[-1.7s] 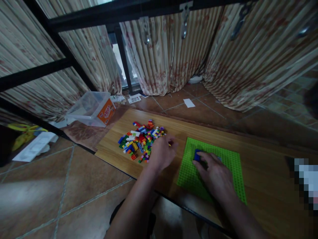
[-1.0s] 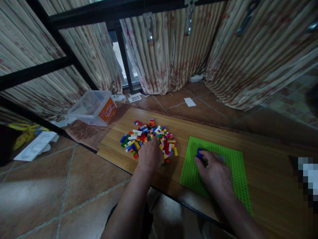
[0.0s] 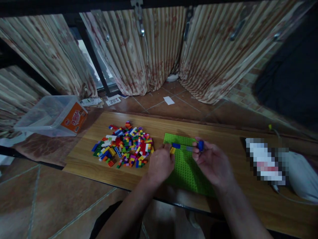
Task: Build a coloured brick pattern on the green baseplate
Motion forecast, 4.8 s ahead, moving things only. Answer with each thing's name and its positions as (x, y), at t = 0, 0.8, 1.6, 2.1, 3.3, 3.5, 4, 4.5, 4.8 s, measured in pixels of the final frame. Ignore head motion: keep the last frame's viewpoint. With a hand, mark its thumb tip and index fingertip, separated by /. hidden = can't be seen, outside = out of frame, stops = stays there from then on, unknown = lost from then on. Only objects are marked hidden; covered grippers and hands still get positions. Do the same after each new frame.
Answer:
blue brick: (201, 145) (208, 149) hidden hidden (185, 157) (183, 159) (179, 163) (179, 165) (174, 166)
left hand: (170, 154)/(171, 147) (172, 154)/(174, 143) (167, 155)/(171, 141) (170, 150)/(172, 141) (169, 150)/(173, 144) (169, 150)/(175, 147) (167, 151)/(173, 153) (166, 151)/(173, 153) (166, 157)/(172, 148)
right hand: (203, 142)/(198, 140) (206, 140)/(204, 140) (180, 155)/(173, 149) (179, 157)/(173, 149) (184, 158)/(179, 149) (181, 159)/(178, 149) (177, 166)/(177, 152) (183, 173)/(176, 162) (178, 171)/(172, 164)

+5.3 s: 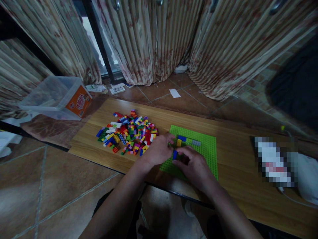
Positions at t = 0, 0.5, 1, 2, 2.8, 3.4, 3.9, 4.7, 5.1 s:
left hand: (170, 149)/(177, 140) (175, 152)/(178, 141) (174, 150)/(177, 138) (174, 150)/(175, 142) (174, 145)/(176, 151) stops
right hand: (176, 160)/(174, 153) (178, 157)/(179, 148) (180, 156)/(180, 151) (178, 154)/(175, 153) (183, 147)/(180, 149) (182, 147)/(179, 149) (182, 147)/(178, 149) (182, 145)/(178, 148) (183, 144)/(180, 147)

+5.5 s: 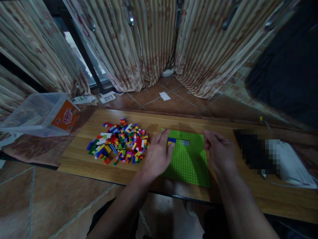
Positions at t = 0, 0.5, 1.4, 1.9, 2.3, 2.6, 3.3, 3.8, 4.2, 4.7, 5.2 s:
left hand: (172, 144)/(171, 132) (187, 161)/(175, 141) (129, 128)/(132, 123) (115, 151)/(117, 150) (95, 153)/(100, 149) (91, 160)/(93, 156) (92, 149)/(96, 141) (104, 142)/(107, 133) (113, 138)/(119, 136) (127, 134)/(126, 126) (139, 138)/(139, 128)
right hand: (203, 131)/(205, 139) (199, 134)/(201, 139) (179, 139)/(180, 142) (174, 142)/(175, 142) stops

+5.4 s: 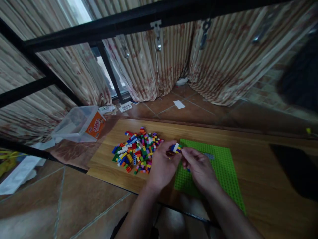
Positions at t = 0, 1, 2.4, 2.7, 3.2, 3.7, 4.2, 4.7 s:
white, purple and yellow brick cluster: (176, 148) (186, 153) hidden hidden hidden hidden hidden hidden
left hand: (179, 153)/(178, 143) (185, 151)/(184, 146) (129, 147)/(134, 145) (119, 144)/(124, 141) (113, 143)/(117, 141) (122, 144)/(126, 141) (112, 142)/(115, 140) (101, 146)/(105, 143)
right hand: (182, 149)/(180, 152) (193, 145)/(186, 148) (142, 145)/(142, 142) (144, 134)/(142, 135) (135, 138)/(134, 139) (134, 136)/(134, 138) (131, 138)/(128, 140) (128, 140)/(126, 141)

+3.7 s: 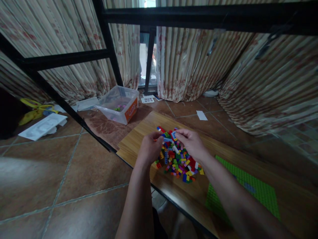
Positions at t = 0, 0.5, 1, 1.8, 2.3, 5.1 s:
pile of coloured bricks: (176, 157) (176, 157) (176, 157) (176, 157) (176, 157) (167, 150)
left hand: (162, 137)/(164, 136) (152, 132)/(153, 130) (141, 132)/(142, 130) (140, 144)/(141, 142) (144, 153)/(145, 150) (203, 150)/(210, 148)
right hand: (175, 134)/(172, 135) (166, 134)/(161, 134) (161, 135)/(158, 135) (152, 142)/(147, 143) (149, 143)/(147, 142) (164, 158)/(155, 154)

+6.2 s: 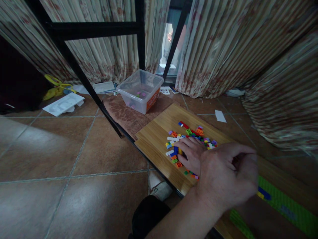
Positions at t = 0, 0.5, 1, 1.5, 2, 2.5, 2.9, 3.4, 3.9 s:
small yellow brick: hidden hidden hidden (239, 188) (245, 190) (299, 208) (272, 179) (243, 148) (239, 156)
small dark blue brick: hidden hidden hidden (233, 183) (239, 184) (306, 217) outside (257, 190) hidden
pile of coloured bricks: (190, 149) (189, 148) (189, 147) (215, 157) stops
left hand: (251, 157)/(266, 157) (250, 158)/(262, 158) (243, 148)/(249, 151) (213, 130)/(212, 147) (230, 143)/(225, 147) (317, 221)/(300, 213) outside/(313, 222) (253, 150)/(238, 149) (249, 156)/(233, 158)
right hand: (180, 153)/(174, 147) (181, 152)/(173, 152) (208, 154)/(204, 148) (235, 189)/(231, 178) (244, 195)/(245, 178) (288, 217)/(293, 202) (316, 234)/(317, 223) (261, 191)/(256, 185) (222, 168)/(217, 164)

